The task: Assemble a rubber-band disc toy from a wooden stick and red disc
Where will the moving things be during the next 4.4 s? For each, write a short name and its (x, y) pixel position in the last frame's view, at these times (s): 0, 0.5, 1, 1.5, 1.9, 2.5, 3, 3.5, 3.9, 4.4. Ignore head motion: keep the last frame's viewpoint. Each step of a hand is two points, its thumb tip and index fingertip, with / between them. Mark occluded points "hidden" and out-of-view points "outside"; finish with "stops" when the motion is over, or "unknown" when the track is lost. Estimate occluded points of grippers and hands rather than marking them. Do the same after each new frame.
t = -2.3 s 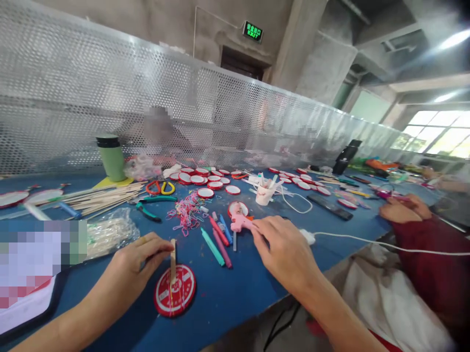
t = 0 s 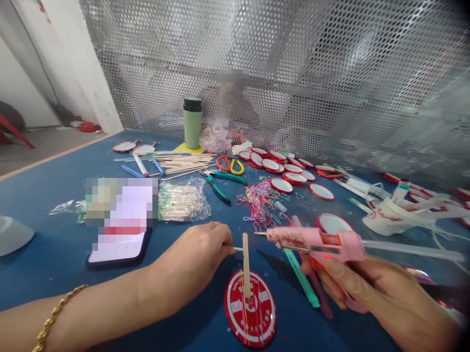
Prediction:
pink hot glue gun: (323, 246) (320, 243) (311, 245) (307, 243) stops
short thin wooden stick: (238, 249) (241, 243) (237, 238) (238, 242) stops
left hand: (229, 245)/(227, 253) (232, 243)/(233, 248) (227, 236)/(228, 245) stops
right hand: (324, 261)/(332, 297) (315, 253)/(308, 279) (314, 258)/(309, 288) (309, 259)/(313, 287) (309, 260)/(329, 298) (307, 258)/(314, 287) (306, 257)/(329, 295) (306, 256)/(329, 295) (308, 259)/(326, 296) (308, 258)/(325, 294)

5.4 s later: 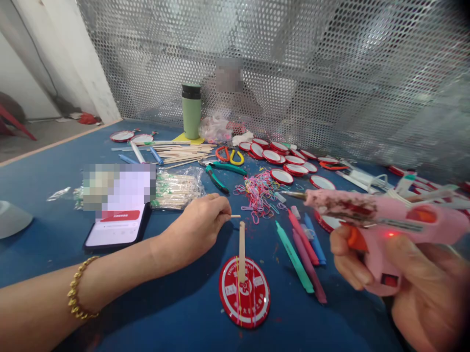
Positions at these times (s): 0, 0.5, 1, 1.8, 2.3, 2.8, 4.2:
pink hot glue gun: (389, 220) (402, 224) (425, 240) (343, 243) stops
short thin wooden stick: (235, 216) (242, 223) (240, 228) (240, 231) (243, 233) (243, 229) (242, 226)
left hand: (226, 213)/(228, 221) (234, 221)/(235, 227) (236, 223)/(236, 233) (235, 224)/(233, 233) (237, 226)/(235, 236) (235, 222)/(234, 232) (235, 219)/(235, 230)
right hand: (385, 232)/(353, 250) (401, 238)/(360, 237) (414, 262)/(392, 251) (356, 256)/(355, 252) (380, 286)/(393, 279) (346, 307)/(324, 286) (263, 250)/(246, 226)

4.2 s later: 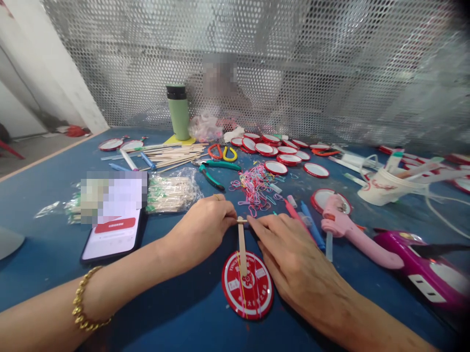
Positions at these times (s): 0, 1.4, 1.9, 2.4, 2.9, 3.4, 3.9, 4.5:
left hand: (234, 215)/(235, 226) (232, 217)/(234, 226) (232, 216)/(234, 226) (232, 216)/(235, 225) (222, 212)/(234, 218) (224, 216)/(235, 222) stops

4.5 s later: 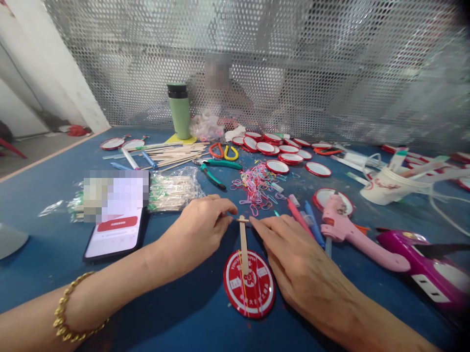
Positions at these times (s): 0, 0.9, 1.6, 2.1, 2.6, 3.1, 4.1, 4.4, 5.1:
left hand: (226, 215)/(237, 217) (219, 220)/(240, 218) (219, 221)/(239, 225) (220, 219)/(238, 225) (221, 220)/(240, 223) (222, 218)/(241, 217) (218, 217)/(232, 194) (214, 216)/(228, 194) (216, 216)/(228, 195)

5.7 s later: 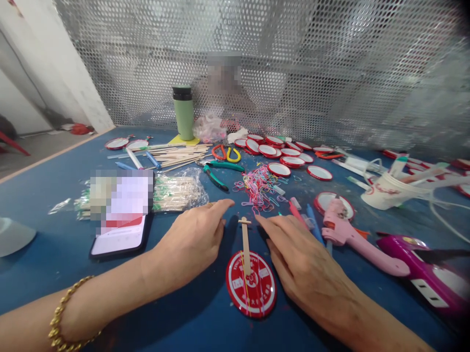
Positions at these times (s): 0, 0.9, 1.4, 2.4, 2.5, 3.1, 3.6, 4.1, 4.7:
red disc with flat wooden handle: (250, 283) (250, 283) (250, 283) (250, 283) (250, 283) (250, 283) (251, 264) (257, 260) (248, 255)
left hand: (220, 220)/(234, 204) (222, 222)/(242, 219) (222, 222)/(242, 218) (217, 222)/(237, 214) (217, 223)/(237, 213) (240, 247)/(249, 230) (291, 338)/(261, 248) (287, 307)/(264, 243) (266, 292)/(257, 240)
right hand: (271, 241)/(253, 219) (269, 244)/(250, 224) (268, 244)/(247, 224) (263, 243)/(243, 221) (264, 243)/(243, 221) (273, 244)/(249, 215) (273, 250)/(256, 218) (272, 249)/(253, 220) (272, 245)/(254, 216)

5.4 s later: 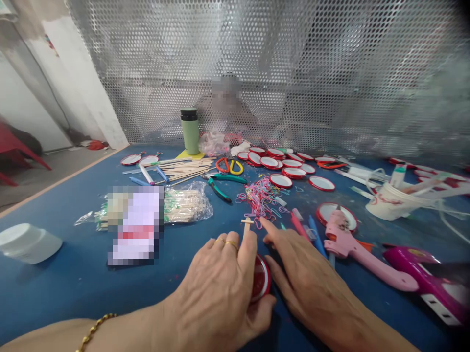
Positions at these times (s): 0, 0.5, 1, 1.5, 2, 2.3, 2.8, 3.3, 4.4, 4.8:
red disc with flat wooden handle: (256, 279) (246, 251) (261, 248) (265, 247) (262, 239) (256, 246) (248, 261) (253, 250) (269, 274) (274, 291)
short thin wooden stick: (248, 221) (255, 207) (256, 195) (257, 180) (250, 188) (247, 193) (242, 199) hidden (280, 212) (282, 215)
left hand: (260, 292)/(256, 236) (251, 260)/(247, 219) (271, 260)/(261, 201) (269, 268)/(267, 199) (254, 223)/(252, 238) (251, 226)/(242, 243) (237, 202)/(242, 205) (258, 228)/(249, 233) (262, 259)/(257, 275) (266, 269)/(258, 288)
right hand: (273, 254)/(260, 219) (279, 251)/(272, 214) (280, 244)/(269, 225) (286, 244)/(259, 221) (278, 243)/(263, 233) (268, 251)/(258, 245) (259, 266)/(256, 264) (264, 255)/(259, 254) (305, 231)/(304, 242) (288, 233)/(293, 248)

